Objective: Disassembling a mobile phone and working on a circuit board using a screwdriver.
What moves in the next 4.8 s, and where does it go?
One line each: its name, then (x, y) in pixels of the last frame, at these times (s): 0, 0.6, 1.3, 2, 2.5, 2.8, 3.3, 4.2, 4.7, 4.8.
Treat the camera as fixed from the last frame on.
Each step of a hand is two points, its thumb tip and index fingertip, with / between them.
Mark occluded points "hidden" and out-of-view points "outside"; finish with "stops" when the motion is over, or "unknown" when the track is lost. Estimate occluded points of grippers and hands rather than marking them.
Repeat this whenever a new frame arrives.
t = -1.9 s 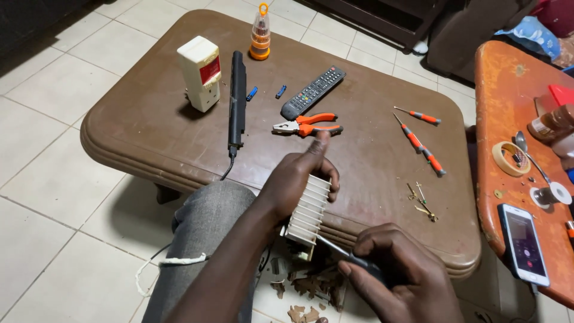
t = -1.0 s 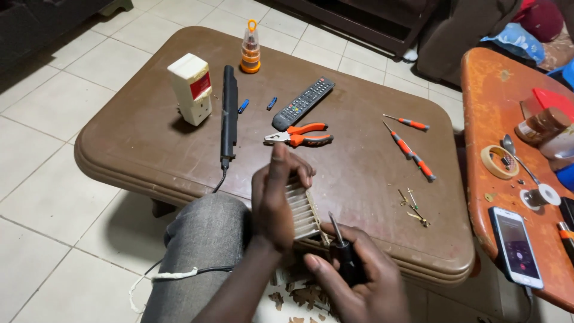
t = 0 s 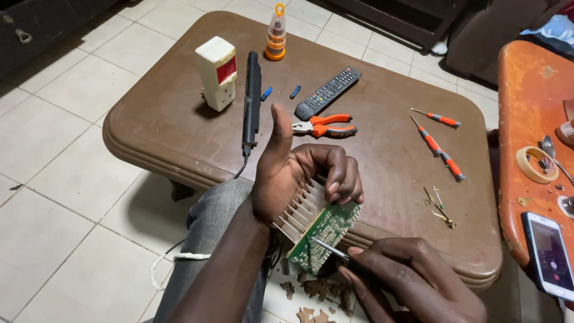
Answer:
circuit board with heat sink: (318, 229) (298, 215) (297, 216) (309, 220) (337, 220) (349, 212) (425, 202) (389, 187) (395, 189) (394, 190)
black-handled screwdriver: (348, 259) (313, 244) (313, 261) (308, 245) (402, 235) (405, 241) (497, 254) (479, 250) (472, 249) (467, 249)
left hand: (278, 107)/(324, 191) (301, 113)/(322, 197) (325, 135)/(323, 211) (320, 133)/(327, 207) (286, 115)/(320, 178) (299, 132)/(316, 172) (402, 188)/(399, 168) (364, 174)/(367, 168) (367, 174)/(373, 152) (367, 173)/(371, 149)
right hand: (341, 259)/(350, 247) (324, 260)/(321, 240) (319, 246)/(304, 260) (312, 256)/(309, 256) (382, 230)/(380, 237) (371, 231)/(392, 252) (443, 227)/(477, 255) (446, 229)/(440, 225) (444, 229)/(429, 237) (443, 225)/(423, 245)

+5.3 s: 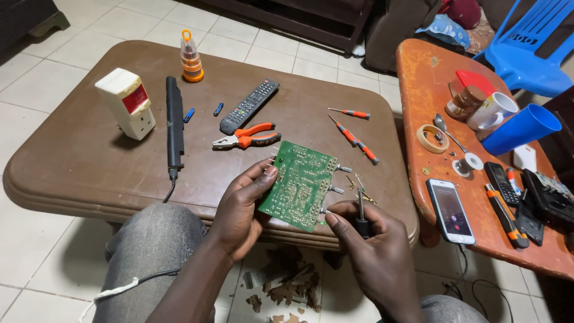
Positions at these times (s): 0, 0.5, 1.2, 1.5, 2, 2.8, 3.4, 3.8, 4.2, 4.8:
circuit board with heat sink: (299, 186) (300, 187) (294, 196) (298, 200) (294, 202) (299, 205) (300, 212) (298, 211) (301, 212) (311, 193)
black-handled screwdriver: (361, 220) (361, 221) (363, 219) (361, 218) (351, 218) (363, 216) (368, 213) (363, 214) (361, 210) (371, 206)
left hand: (274, 173)/(277, 158) (276, 175)/(282, 158) (281, 176)/(282, 174) (286, 176)/(290, 174) (283, 176)/(290, 176) (288, 180)/(293, 183) (292, 185)/(293, 181) (288, 182)/(296, 195) (290, 185)/(293, 181) (287, 193)/(293, 157)
right hand: (330, 215)/(327, 218) (333, 214)/(333, 228) (338, 206)/(332, 220) (334, 211)/(333, 220) (325, 215)/(328, 213) (344, 202)/(336, 215) (346, 205)/(344, 212) (341, 207)/(343, 200) (348, 205)/(350, 214) (356, 202)/(352, 227)

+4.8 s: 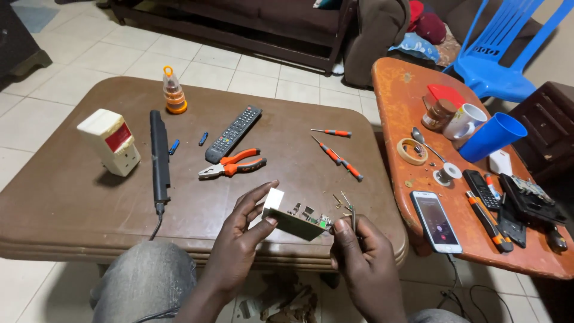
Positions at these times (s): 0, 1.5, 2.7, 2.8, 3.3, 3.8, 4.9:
circuit board with heat sink: (296, 217) (273, 191) (279, 191) (279, 190) (275, 192) (285, 194) (280, 195)
black-handled screwdriver: (354, 226) (312, 239) (323, 242) (321, 245) (321, 246) (332, 239) (355, 231)
left hand: (273, 219)/(276, 183) (259, 212)/(258, 182) (287, 223)/(275, 192) (287, 221)/(278, 187) (284, 219)/(276, 186) (284, 214)/(277, 189) (280, 223)/(263, 190)
right hand: (340, 223)/(338, 248) (300, 238)/(286, 253) (304, 238)/(302, 246) (302, 239)/(301, 248) (302, 239)/(303, 236) (317, 228)/(317, 261) (338, 229)/(344, 210)

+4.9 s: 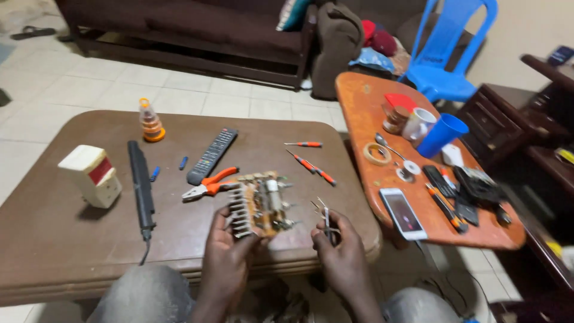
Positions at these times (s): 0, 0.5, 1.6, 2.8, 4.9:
circuit board with heat sink: (260, 206) (234, 213) (227, 217) stops
black-handled screwdriver: (329, 230) (373, 263) (341, 261) (337, 209) (337, 209)
left hand: (263, 231)/(245, 204) (231, 229)/(223, 216) (230, 230)/(202, 227) (232, 219)/(269, 228) unknown
right hand: (316, 231)/(319, 213) (381, 256)/(376, 251) (339, 271)/(339, 253) (245, 266)/(233, 221) (436, 176)/(455, 187)

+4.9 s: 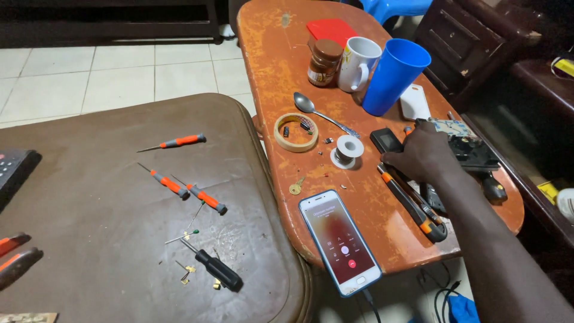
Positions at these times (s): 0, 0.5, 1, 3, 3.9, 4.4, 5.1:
black keypad mobile phone: (391, 147) (426, 129) (198, 287) outside outside outside outside
right hand: (379, 154)/(410, 166) (417, 144)/(432, 164) (207, 313)/(223, 274) outside outside outside outside

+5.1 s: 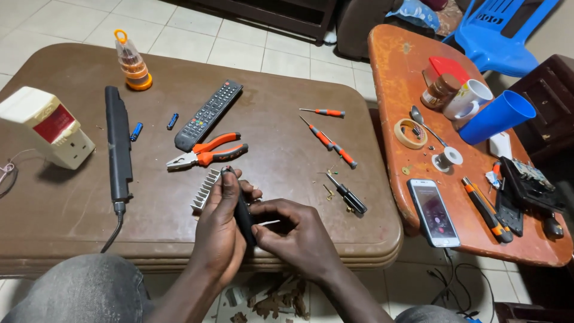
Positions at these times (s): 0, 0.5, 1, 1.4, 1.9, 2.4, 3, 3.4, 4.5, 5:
circuit board with heat sink: (209, 193) (209, 193) (209, 193) (209, 193) (209, 193) (211, 198) (184, 199) stops
black keypad mobile phone: (240, 210) (246, 206) (251, 214) (225, 208) (215, 204) (166, 193) (234, 189) (246, 182) (264, 195) (263, 191)
black phone back cover: (243, 212) (250, 210) (270, 194) (299, 202) (273, 163) stops
black phone battery: hidden hidden (256, 219) (227, 209) (219, 206) (173, 196) (239, 195) (252, 190) (264, 199) (276, 208)
left hand: (227, 179)/(239, 173) (242, 184)/(251, 188) (221, 182)/(260, 179) (184, 182)/(225, 178) (175, 174)/(212, 174) (156, 158)/(164, 164) (240, 184)/(247, 177) (249, 185)/(255, 170) (267, 199)/(278, 199) (246, 184)/(265, 191)
right hand: (256, 231)/(249, 214) (260, 234)/(255, 218) (291, 210)/(285, 178) (320, 195)/(315, 187) (275, 208)/(272, 205) (218, 259)/(213, 217) (247, 224)/(257, 192) (277, 195)/(271, 183) (268, 212)/(276, 189) (275, 213)/(297, 199)

